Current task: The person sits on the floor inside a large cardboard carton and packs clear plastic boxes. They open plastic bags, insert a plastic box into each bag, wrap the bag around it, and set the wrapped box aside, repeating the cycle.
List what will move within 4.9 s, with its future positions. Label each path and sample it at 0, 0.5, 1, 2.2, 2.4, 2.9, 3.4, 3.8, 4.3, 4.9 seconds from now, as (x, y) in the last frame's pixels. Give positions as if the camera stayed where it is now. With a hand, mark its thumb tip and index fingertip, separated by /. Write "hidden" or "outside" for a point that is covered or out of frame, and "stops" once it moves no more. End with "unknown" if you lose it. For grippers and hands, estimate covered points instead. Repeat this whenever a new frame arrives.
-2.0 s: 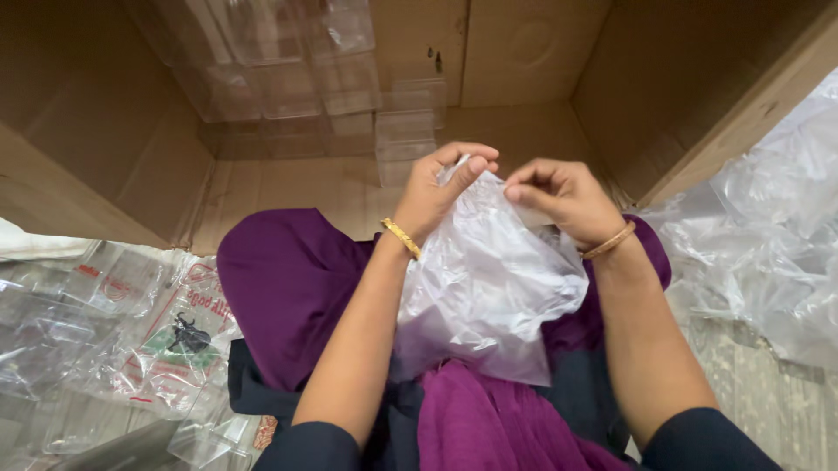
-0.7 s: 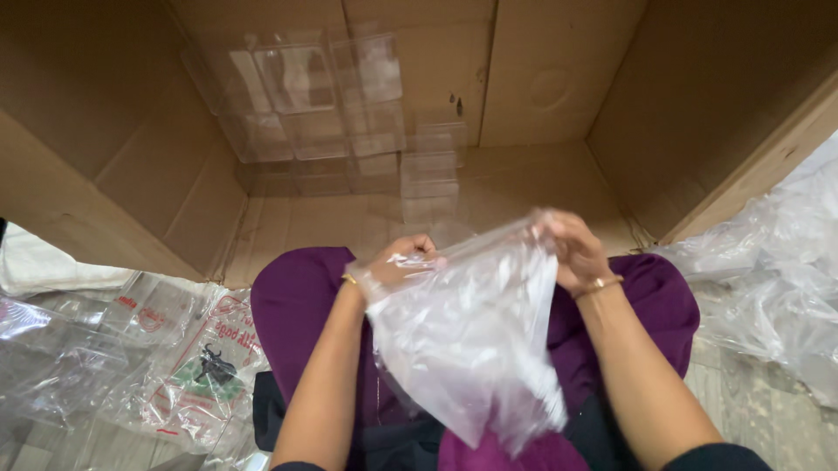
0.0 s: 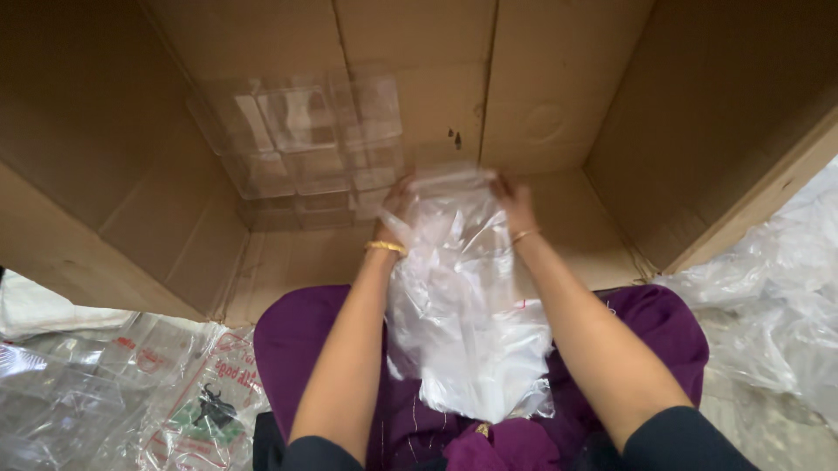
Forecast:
clear plastic bag: (456, 249) (516, 222) (489, 335) hidden hidden hidden hidden hidden hidden hidden
clear plastic box: (448, 187) (517, 206) (498, 354) hidden hidden hidden hidden hidden hidden hidden
clear plastic bag: hidden (374, 271) (385, 268) (457, 279) (464, 281) (440, 298) (464, 296) (462, 282) (465, 288) (444, 262)
clear plastic box: hidden hidden hidden hidden hidden hidden (435, 189) (435, 189) (435, 189) (440, 206)
left hand: (420, 195)/(414, 182) (461, 165)/(469, 128) (465, 227)/(467, 213) (479, 254)/(475, 222) (503, 221)/(508, 206) (446, 210)/(452, 198) (446, 203)/(442, 199) (438, 224)/(448, 226) (408, 214)/(415, 231) (406, 206)/(402, 193)
right hand: (484, 167)/(481, 160) (527, 151)/(483, 160) (546, 278)/(489, 254) (719, 195)/(746, 170) (530, 225)/(523, 178) (517, 173)/(508, 171) (476, 226)/(467, 222) (462, 227)/(456, 225) (503, 209)/(495, 218) (472, 195)/(466, 179)

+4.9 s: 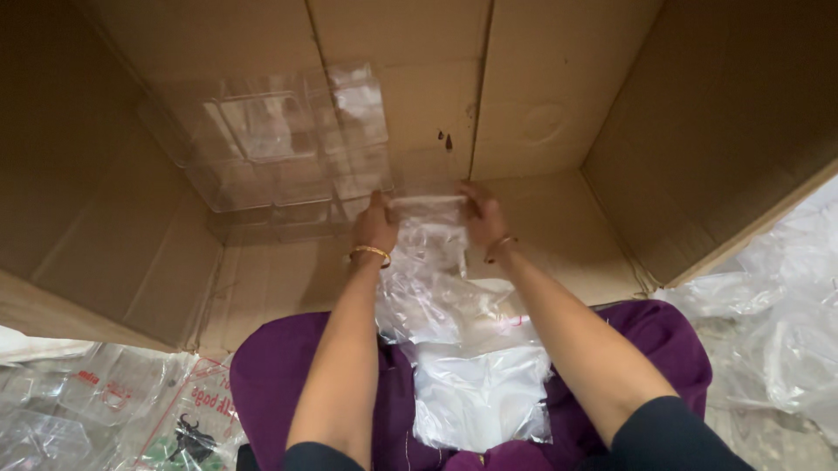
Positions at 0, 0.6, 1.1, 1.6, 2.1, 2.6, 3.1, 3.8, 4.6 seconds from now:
clear plastic bag: (432, 262) (508, 224) (560, 261) outside hidden hidden hidden hidden hidden
clear plastic box: (427, 209) (527, 230) (598, 299) outside hidden hidden hidden hidden hidden
clear plastic bag: hidden hidden (629, 364) (566, 321) (614, 293) (560, 288) (538, 257) (500, 285) (436, 238)
left hand: (392, 204)/(387, 189) (496, 164)/(501, 152) (530, 150)/(508, 170) (572, 202)/(559, 198) (565, 194)/(583, 210) (521, 239)/(532, 207) (501, 218)/(515, 200) (436, 182)/(446, 175) (350, 164)/(353, 189)
right hand: (460, 193)/(454, 176) (548, 164)/(508, 151) (597, 237)/(552, 208) outside outside (564, 228)/(555, 219) (535, 211)/(526, 204) (482, 261)/(476, 227) (518, 170)/(503, 178)

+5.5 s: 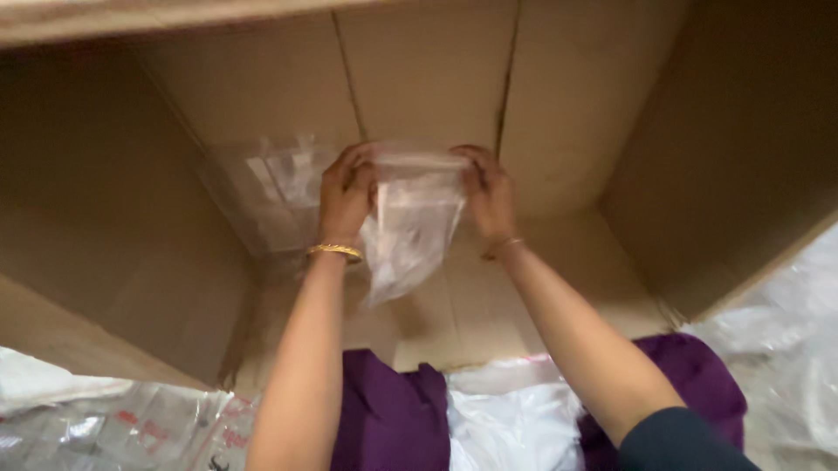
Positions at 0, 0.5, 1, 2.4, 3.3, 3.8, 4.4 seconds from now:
clear plastic bag: (412, 216) (520, 241) (529, 379) hidden hidden hidden hidden
clear plastic box: (416, 177) (531, 226) (539, 386) hidden hidden hidden hidden
clear plastic bag: hidden hidden (393, 263) (508, 314) (437, 270) (418, 261) (473, 203)
clear plastic box: hidden hidden hidden (391, 198) (391, 198) (405, 217) (487, 199)
left hand: (370, 166)/(377, 144) (491, 163)/(473, 144) (555, 225)/(527, 237) (517, 256)/(521, 251) (381, 227)/(375, 215) (371, 212)/(365, 202) (433, 154)/(442, 153)
right hand: (466, 174)/(454, 154) (573, 180)/(523, 173) (597, 298)/(544, 262) (544, 272)/(536, 266) (465, 217)/(458, 214) (443, 217)/(423, 194) (527, 159)/(497, 146)

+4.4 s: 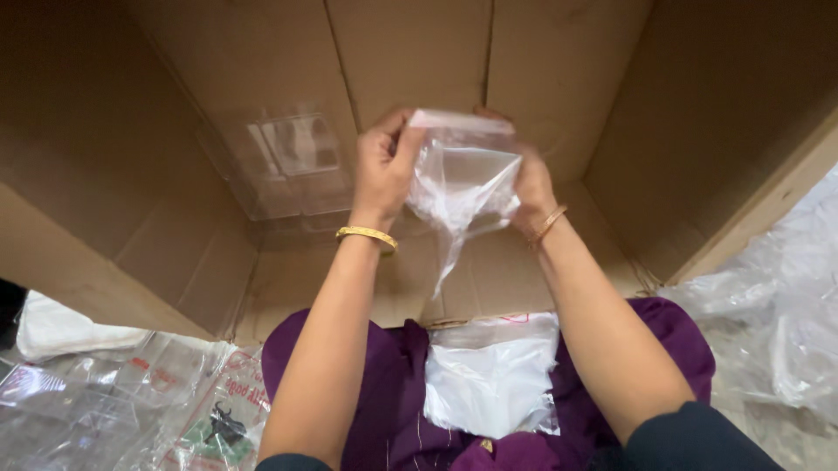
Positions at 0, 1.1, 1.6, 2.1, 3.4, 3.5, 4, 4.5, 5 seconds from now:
clear plastic bag: (461, 177) outside outside hidden hidden hidden hidden hidden hidden
clear plastic box: (465, 164) outside hidden hidden hidden hidden hidden hidden hidden
clear plastic bag: hidden (554, 265) (564, 259) (543, 275) (464, 245) (468, 241) (501, 222) (537, 268) (728, 243)
clear plastic box: hidden hidden hidden hidden (453, 213) (460, 209) (504, 199) (535, 281) (728, 243)
left hand: (420, 127)/(431, 127) (544, 203)/(559, 180) (557, 200)/(568, 197) (544, 199)/(550, 200) (424, 197)/(422, 190) (425, 197)/(421, 193) (469, 168)/(468, 158) (516, 148)/(517, 177) (538, 241)/(528, 219)
right hand: (514, 135)/(487, 124) outside outside (556, 222)/(551, 212) (487, 185)/(483, 177) (494, 184)/(490, 177) (532, 172)/(507, 167) (592, 188)/(544, 189) (835, 267)/(791, 237)

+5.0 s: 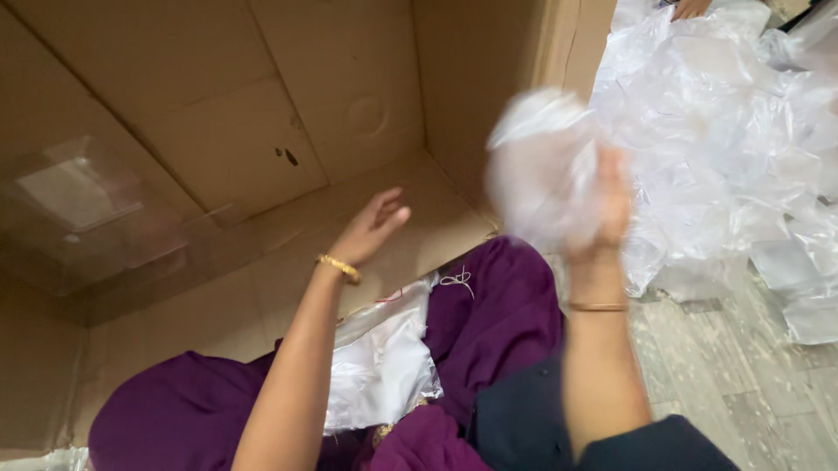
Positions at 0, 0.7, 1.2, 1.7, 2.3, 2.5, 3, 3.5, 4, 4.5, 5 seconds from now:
clear plastic bag: hidden hidden hidden hidden (381, 363) (392, 359) (344, 231) (241, 258) (260, 263) (251, 261) (237, 265)
left hand: (399, 217)/(389, 198) (376, 291)/(364, 265) (381, 290)/(373, 266) (378, 283)/(378, 273) (245, 250)/(260, 239) (222, 251)/(238, 242) (233, 255)/(302, 273) (195, 240)/(214, 227) (225, 244)/(255, 226) (212, 234)/(211, 220) (195, 237)/(191, 230)
right hand: (616, 166)/(584, 150) (495, 236)/(493, 227) (395, 355)/(393, 345) (367, 382)/(362, 372) (365, 368)/(360, 354) (383, 337)/(375, 337) (343, 166)/(331, 168) (269, 352)/(255, 355) (247, 219)/(235, 201) (252, 209)/(257, 202) (239, 221)/(236, 217)

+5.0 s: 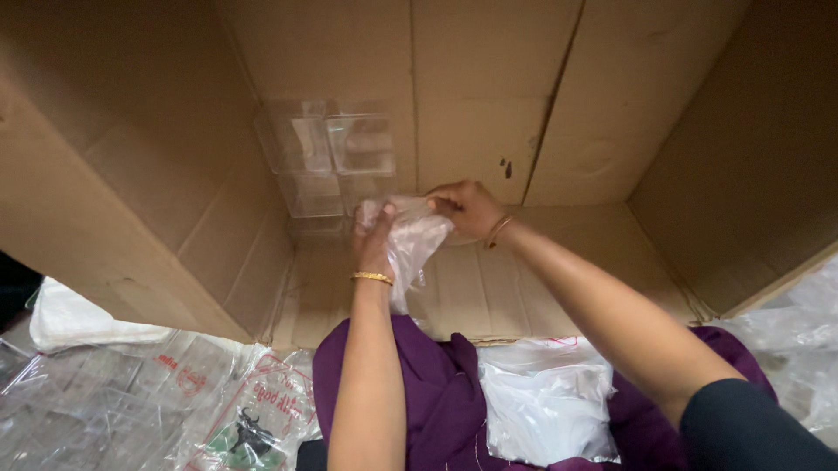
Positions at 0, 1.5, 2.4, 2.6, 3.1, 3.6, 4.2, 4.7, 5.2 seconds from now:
clear plastic bag: (409, 242) (387, 201) (484, 222) (519, 281) outside (818, 292) hidden hidden hidden
clear plastic box: (361, 144) (376, 157) (512, 214) (560, 305) outside (836, 295) hidden hidden hidden
clear plastic bag: hidden hidden (332, 261) (391, 245) (595, 309) (593, 283) (569, 278) (534, 321) (392, 232)
left hand: (390, 204)/(382, 197) (330, 152)/(326, 130) (465, 124)/(448, 154) (546, 152)/(529, 179) (623, 226)/(627, 229) (620, 231)/(628, 229) (581, 204)/(583, 210) (484, 233)/(488, 247) (343, 202)/(336, 193)
right hand: (429, 205)/(426, 200) (418, 139)/(412, 128) (557, 180)/(523, 168) (611, 260)/(545, 234) outside (832, 272)/outside (599, 237)/(582, 233) (605, 259)/(589, 278) (422, 172)/(407, 151)

